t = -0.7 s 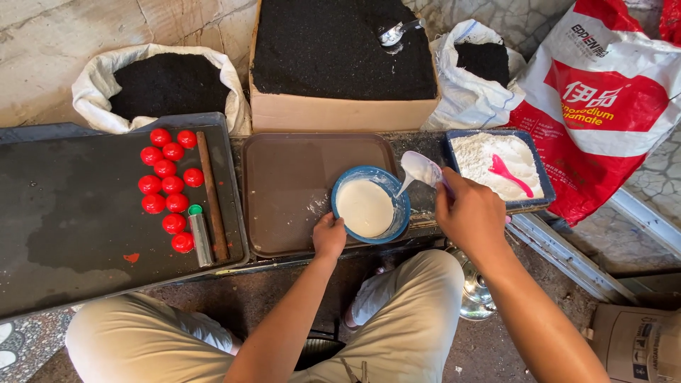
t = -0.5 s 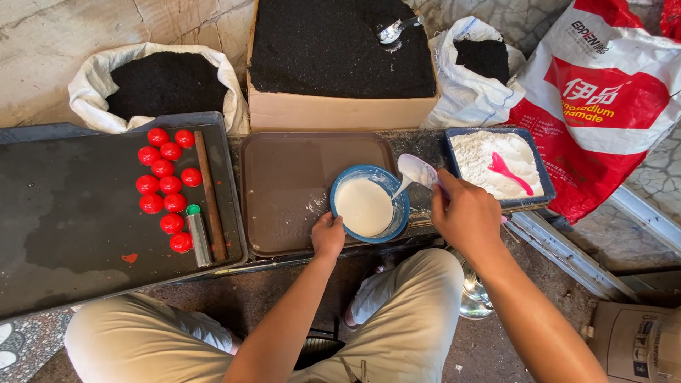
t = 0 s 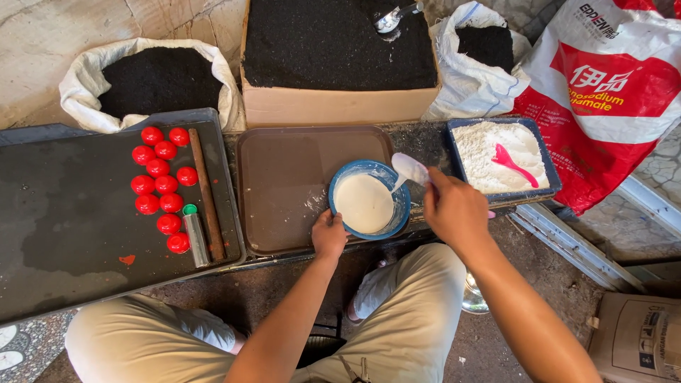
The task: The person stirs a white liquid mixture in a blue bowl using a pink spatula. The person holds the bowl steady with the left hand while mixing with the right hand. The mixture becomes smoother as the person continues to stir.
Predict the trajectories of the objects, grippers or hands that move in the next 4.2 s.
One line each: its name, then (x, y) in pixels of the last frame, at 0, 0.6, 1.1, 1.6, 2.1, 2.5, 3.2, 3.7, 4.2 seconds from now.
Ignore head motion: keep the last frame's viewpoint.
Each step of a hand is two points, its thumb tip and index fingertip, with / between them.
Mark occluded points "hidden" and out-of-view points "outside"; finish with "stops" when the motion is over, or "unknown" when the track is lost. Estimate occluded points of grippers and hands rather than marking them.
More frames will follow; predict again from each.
pink spatula: (428, 180) (390, 184) (390, 180) (400, 204) (388, 219) (373, 216) (379, 210) (414, 183) (394, 194)
left hand: (339, 215)/(335, 211) (338, 214)/(333, 212) (337, 221)/(340, 226) (339, 218)/(342, 224) (342, 217)/(345, 219) (344, 221)/(345, 222) (339, 215)/(347, 219) (336, 210)/(335, 211) (333, 211)/(328, 208)
right hand: (429, 187)/(429, 172) (398, 193)/(387, 181) (398, 190)/(395, 187) (400, 202)/(405, 211) (389, 218)/(385, 223) (374, 219)/(374, 219) (388, 212)/(382, 211) (419, 184)/(417, 179) (398, 196)/(391, 184)

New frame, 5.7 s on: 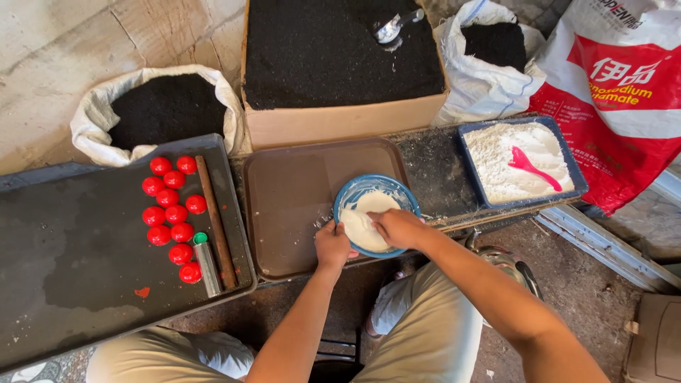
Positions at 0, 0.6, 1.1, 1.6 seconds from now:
pink spatula: (372, 222) (400, 233) (405, 200) (391, 209)
right hand: (375, 223)/(368, 219) (417, 239)/(401, 229) (419, 211)/(406, 200) (391, 206)/(385, 205)

